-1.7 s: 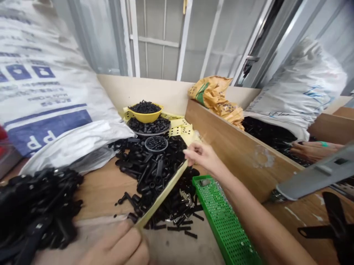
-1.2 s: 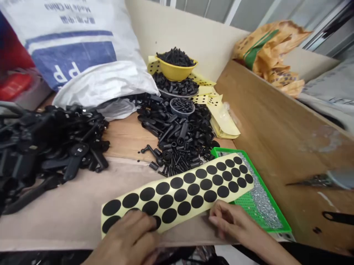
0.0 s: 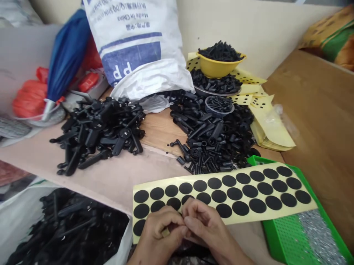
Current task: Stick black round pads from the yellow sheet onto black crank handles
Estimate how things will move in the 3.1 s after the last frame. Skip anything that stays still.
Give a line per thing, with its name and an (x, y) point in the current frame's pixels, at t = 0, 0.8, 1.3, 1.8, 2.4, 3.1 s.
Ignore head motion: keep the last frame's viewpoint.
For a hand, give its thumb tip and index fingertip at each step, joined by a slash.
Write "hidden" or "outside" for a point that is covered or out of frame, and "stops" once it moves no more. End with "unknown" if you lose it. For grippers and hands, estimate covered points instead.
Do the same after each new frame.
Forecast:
yellow sheet of black round pads: (221, 197) (221, 197) (221, 197) (221, 197) (221, 197) (236, 194)
small black sticker dot: hidden hidden hidden (170, 180) (175, 178) (180, 175)
left hand: (187, 226)/(190, 235) (188, 247)/(185, 257) (186, 243)/(184, 253) (166, 182)/(167, 186) (167, 186)/(169, 189) (136, 199)/(145, 187)
right hand: (185, 218)/(195, 225) (183, 245)/(191, 247) (201, 258)/(188, 241) (187, 227)/(181, 220) (188, 222)/(183, 221) (248, 228)/(221, 205)

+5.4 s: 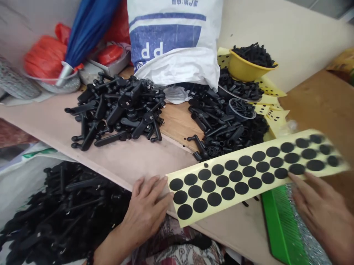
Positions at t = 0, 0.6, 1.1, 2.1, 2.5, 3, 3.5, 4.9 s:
yellow sheet of black round pads: (249, 172) (237, 177) (236, 174) stops
black round pad: (185, 211) (185, 211) (185, 211) (185, 211) (185, 211) (189, 214) (193, 215) hidden
left hand: (166, 203)/(172, 197) (169, 210)/(176, 204) (175, 218)/(183, 211) (173, 224)/(183, 216) (172, 225)/(182, 217) (179, 223)/(187, 215) (171, 225)/(181, 219) (153, 155)/(157, 144)
right hand: (295, 191)/(291, 175) (209, 208)/(200, 200) (203, 208)/(196, 202) (200, 210)/(196, 209) (197, 209)/(198, 218) (195, 213)/(197, 222) (199, 213)/(203, 223) unknown

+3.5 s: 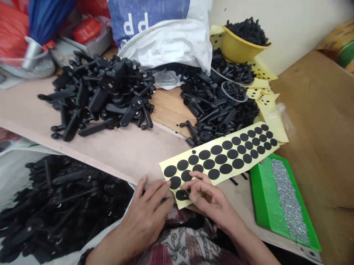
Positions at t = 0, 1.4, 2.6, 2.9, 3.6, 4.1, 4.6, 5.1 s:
black round pad: (182, 195) hidden (185, 160) (184, 161) (184, 162) (182, 162) (179, 176) hidden
black crank handle: hidden (150, 143) (180, 160) (180, 160) (182, 161) (179, 161) (175, 180) hidden
left hand: (163, 208)/(174, 202) (143, 144)/(146, 133) (184, 159)/(188, 153) (183, 160)/(188, 155) (190, 159)/(187, 157) (185, 161)/(184, 158) (188, 183)/(187, 170) (72, 188)/(71, 167)

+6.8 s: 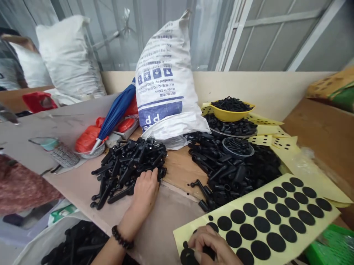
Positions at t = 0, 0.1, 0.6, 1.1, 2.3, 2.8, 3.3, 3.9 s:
black round pad: (189, 257) (192, 247) (203, 231) (202, 236) (201, 236) (198, 241) (194, 249) (161, 261)
black crank handle: (159, 174) (159, 175) (192, 231) (191, 236) (191, 236) (191, 240) (188, 255) (154, 264)
left hand: (155, 181)/(158, 172) (157, 181)/(160, 172) (204, 246)/(197, 221) (197, 250)/(202, 228) (196, 240)/(200, 229) (202, 240)/(202, 237) (200, 246)/(199, 241) outside/(159, 249)
right hand: (197, 254)/(202, 262) (198, 244)/(206, 255) (212, 232)/(217, 243) (210, 236)/(218, 247) (208, 238)/(216, 246) (204, 244)/(212, 252) (201, 239)/(194, 243) outside/(199, 262)

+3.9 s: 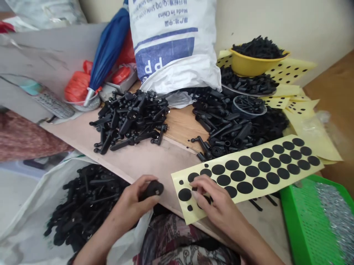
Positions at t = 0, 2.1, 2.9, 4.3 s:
black round pad: (185, 194) (191, 182) (192, 179) (188, 180)
black crank handle: hidden (155, 160) (179, 179) (180, 179)
left hand: (155, 196)/(154, 183) (161, 158)/(163, 152) (182, 189)/(194, 172) (186, 179)/(189, 174)
right hand: (192, 193)/(187, 190) (200, 178)/(205, 189) (199, 178)/(203, 185) (195, 179)/(201, 187)

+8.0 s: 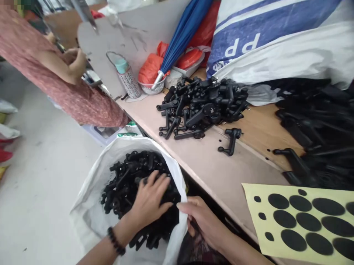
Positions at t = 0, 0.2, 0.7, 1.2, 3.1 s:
white sack of black crank handles: (133, 202) (139, 206) (139, 207) (142, 209) (163, 171)
left hand: (167, 196)/(166, 177) (183, 187)/(176, 169) (162, 205)/(167, 183) (144, 201)/(137, 181) (217, 203)/(211, 208)
right hand: (179, 203)/(187, 217) (181, 196)/(188, 212) (183, 196)/(191, 214) (186, 201)/(196, 218) (326, 216)/(317, 226)

